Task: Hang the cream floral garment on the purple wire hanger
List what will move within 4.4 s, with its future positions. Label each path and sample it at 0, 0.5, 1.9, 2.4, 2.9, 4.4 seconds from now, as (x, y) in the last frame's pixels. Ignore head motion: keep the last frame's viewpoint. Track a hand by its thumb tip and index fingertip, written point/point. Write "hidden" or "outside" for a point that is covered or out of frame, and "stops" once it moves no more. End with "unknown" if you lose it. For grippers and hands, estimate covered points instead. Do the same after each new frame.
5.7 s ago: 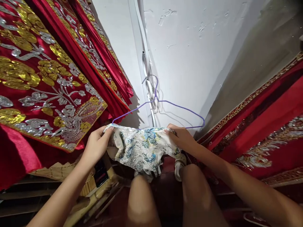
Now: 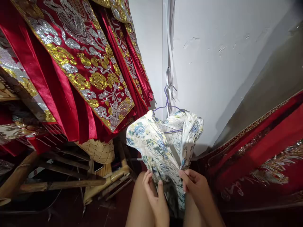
cream floral garment: (165, 148) (168, 143) (168, 137) (169, 152) (178, 170) (170, 151)
purple wire hanger: (168, 119) (168, 119) (168, 110) (159, 115) (173, 115) (173, 115)
left hand: (157, 178)/(150, 174) (173, 168)/(174, 164) (152, 117)/(153, 117) (142, 147)/(142, 150) (206, 192)/(209, 194) (136, 133)/(135, 129)

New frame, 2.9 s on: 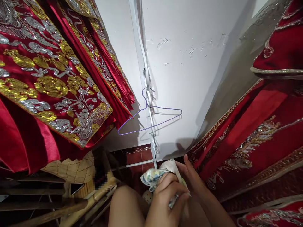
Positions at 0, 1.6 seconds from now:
cream floral garment: (162, 177) (155, 155)
left hand: (190, 196)/(193, 197) (117, 141)/(116, 137)
right hand: (177, 159)/(170, 172) (168, 134)/(165, 133)

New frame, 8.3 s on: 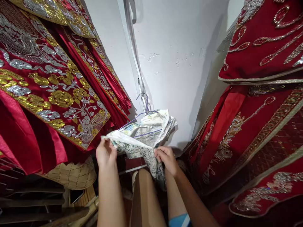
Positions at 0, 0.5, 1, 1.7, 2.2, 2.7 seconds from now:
cream floral garment: (144, 142) (167, 160) (164, 184) (149, 163) (151, 159) (159, 154)
purple wire hanger: (145, 123) (146, 123) (146, 123) (146, 123) (156, 123) (156, 117)
left hand: (107, 135)/(107, 138) (140, 161)/(141, 163) (160, 165)/(161, 158) (123, 160)/(125, 161) (127, 132)/(131, 124) (129, 132)/(132, 133)
right hand: (154, 149)/(155, 157) (186, 156)/(190, 166) unknown

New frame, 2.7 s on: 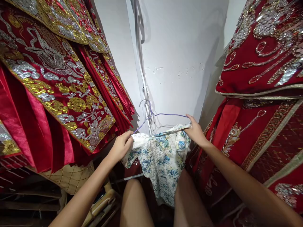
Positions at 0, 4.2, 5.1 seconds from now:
cream floral garment: (160, 161) (144, 160) (151, 155)
purple wire hanger: (159, 124) (143, 129) (143, 129)
left hand: (132, 137)/(135, 139) (147, 181)/(145, 172) (160, 186)/(161, 187)
right hand: (183, 128)/(184, 116) (159, 181)/(165, 188) (157, 186)/(161, 193)

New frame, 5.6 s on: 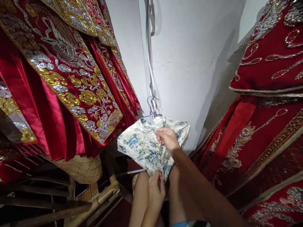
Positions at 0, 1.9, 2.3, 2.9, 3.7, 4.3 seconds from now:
cream floral garment: (152, 146) (170, 172) (168, 187) (167, 169) (159, 159) (155, 158)
purple wire hanger: (153, 118) (153, 118) (153, 118) (153, 118) (153, 118) (158, 126)
left hand: (164, 177)/(164, 182) (180, 171)/(184, 178) (168, 163)/(169, 155) (157, 185)/(149, 182) (131, 163)/(134, 164) (136, 130)/(142, 127)
right hand: (155, 131)/(157, 135) (176, 161)/(181, 174) unknown

